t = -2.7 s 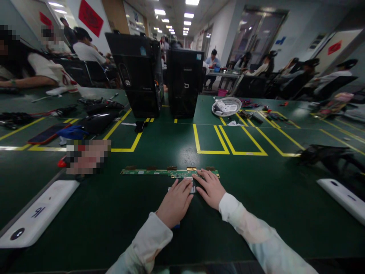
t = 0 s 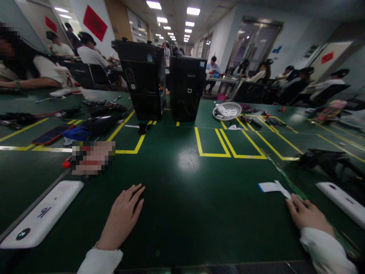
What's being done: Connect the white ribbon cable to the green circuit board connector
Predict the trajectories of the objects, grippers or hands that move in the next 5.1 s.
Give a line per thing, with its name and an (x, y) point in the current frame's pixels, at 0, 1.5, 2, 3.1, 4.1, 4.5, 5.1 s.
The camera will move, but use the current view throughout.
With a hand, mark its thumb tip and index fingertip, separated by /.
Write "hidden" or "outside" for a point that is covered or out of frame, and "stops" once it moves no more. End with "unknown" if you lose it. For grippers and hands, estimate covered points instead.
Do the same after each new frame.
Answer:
long green circuit board: (292, 185) (282, 166) (282, 166) (282, 166) (276, 166) (252, 174) (238, 172)
white ribbon cable with blue end: (276, 186) (251, 164) (176, 181) (150, 225) stops
right hand: (285, 195)/(287, 193) (260, 169)/(262, 166) (191, 182)/(186, 172) (178, 227)/(167, 202) (272, 175)/(281, 175) (264, 193)/(264, 184) (272, 200)/(274, 191)

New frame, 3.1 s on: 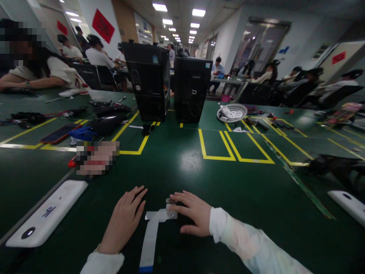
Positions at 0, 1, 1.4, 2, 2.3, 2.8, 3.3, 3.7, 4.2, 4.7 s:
long green circuit board: (291, 173) (285, 172) (258, 179) (243, 176) (215, 171) (174, 173) (174, 172) (173, 175) (170, 182) (169, 181)
white ribbon cable with blue end: (152, 228) (153, 229) (153, 229) (153, 229) (153, 229) (153, 229) (153, 229) (155, 232) (163, 209) (170, 201)
left hand: (145, 203)/(147, 189) (145, 204)/(147, 189) (145, 204)/(147, 189) (146, 204)/(147, 189) (146, 204)/(147, 189) (146, 204)/(147, 189) (145, 204)/(148, 190) (161, 215)/(167, 199) (187, 225)/(190, 204) (194, 213)/(194, 196)
right hand: (181, 232)/(170, 206) (279, 181)/(289, 182) (272, 200)/(271, 191) (280, 208)/(282, 198) (251, 192)/(249, 180) (210, 189)/(206, 178) (198, 185)/(193, 176) (197, 191)/(192, 179) (198, 196)/(193, 184) (197, 197)/(193, 183)

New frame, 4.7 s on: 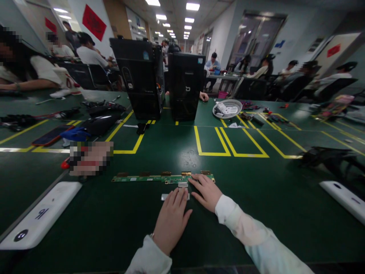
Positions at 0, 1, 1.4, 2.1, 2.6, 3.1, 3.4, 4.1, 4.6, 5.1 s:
long green circuit board: (164, 179) (164, 179) (164, 179) (164, 179) (170, 179) (252, 188) (281, 197) (293, 181) (292, 177) (292, 177)
white ribbon cable with blue end: (165, 198) (166, 198) (164, 197) (169, 209) (176, 211) (256, 219) (266, 209) (272, 177) (273, 178) (253, 168)
left hand: (189, 208)/(189, 192) (191, 208)/(188, 191) (190, 205)/(188, 187) (138, 206)/(138, 192) (139, 205)/(139, 190) stops
right hand: (192, 193)/(188, 180) (193, 193)/(188, 180) (193, 192)/(188, 180) (188, 197)/(181, 186) (191, 205)/(184, 191) (274, 222)/(264, 207) (288, 225)/(283, 210) (284, 188)/(290, 185) (285, 183)/(290, 183) (263, 174)/(266, 170)

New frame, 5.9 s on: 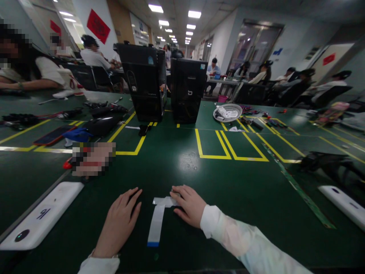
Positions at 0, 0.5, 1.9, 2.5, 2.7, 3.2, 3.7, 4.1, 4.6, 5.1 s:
long green circuit board: (291, 181) (291, 181) (264, 181) (251, 185) (240, 181) (190, 170) (171, 175) stops
white ribbon cable with blue end: (159, 213) (158, 216) (159, 215) (159, 215) (159, 215) (159, 215) (159, 215) (159, 215) (159, 215) (166, 200)
left hand: (140, 205)/(141, 190) (140, 204)/(140, 191) (141, 204)/(141, 190) (141, 205)/(141, 190) (141, 205)/(141, 190) (141, 204)/(141, 190) (141, 205)/(142, 190) (141, 204)/(141, 190) (155, 208)/(159, 192) (187, 211)/(190, 196)
right hand: (175, 211)/(170, 193) (175, 216)/(169, 195) (262, 191)/(266, 185) (283, 209)/(284, 198) (269, 198)/(269, 188) (214, 180)/(217, 171) (194, 189)/(198, 174) (195, 187)/(191, 178) stops

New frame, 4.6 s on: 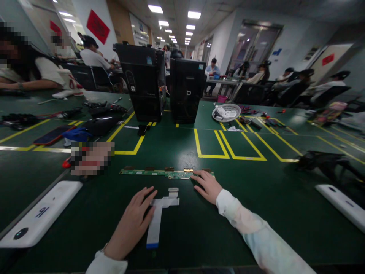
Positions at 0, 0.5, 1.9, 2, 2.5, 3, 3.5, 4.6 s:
long green circuit board: (168, 174) (168, 174) (168, 174) (168, 174) (168, 174) (168, 174) (168, 174) (265, 187)
white ribbon cable with blue end: (157, 214) (165, 198) (168, 190) (168, 190) (185, 182) (171, 201) (171, 201) (261, 206)
left hand: (153, 207)/(157, 191) (185, 210)/(188, 195) (189, 202)/(192, 188) (189, 202)/(192, 188) (189, 198)/(192, 186) (151, 195)/(154, 182) (140, 199)/(142, 185) (140, 199)/(141, 185)
right hand: (195, 186)/(191, 177) (195, 187)/(190, 178) (195, 188)/(190, 178) (195, 188)/(190, 178) (195, 188)/(190, 178) (195, 187)/(190, 177) (193, 188)/(185, 180) (279, 216)/(272, 202)

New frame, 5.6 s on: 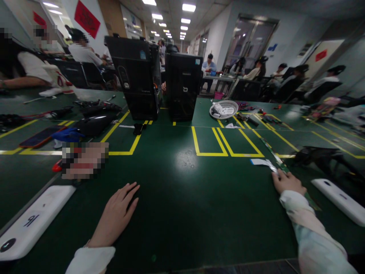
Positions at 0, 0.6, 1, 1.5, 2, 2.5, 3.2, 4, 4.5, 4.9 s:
long green circuit board: (281, 163) (285, 168) (285, 168) (285, 168) (285, 168) (285, 168) (271, 167) (249, 170) (213, 164) (174, 176)
white ribbon cable with blue end: (263, 162) (263, 164) (230, 159) (161, 186) (146, 219) stops
left hand: (137, 201)/(138, 186) (137, 201)/(138, 186) (137, 201)/(138, 186) (135, 198)/(137, 186) (132, 197)/(134, 185) (132, 198)/(134, 185) (133, 198)/(135, 185) (133, 198)/(135, 186) (129, 197)/(127, 186) (125, 194)/(120, 185)
right hand: (273, 171)/(278, 170) (272, 169)/(276, 171) (238, 165)/(239, 160) (178, 184)/(173, 175) (166, 214)/(158, 199) (243, 161)/(250, 155) (270, 180)/(277, 178) (274, 189)/(277, 182) (242, 176)/(239, 167) (208, 185)/(206, 173)

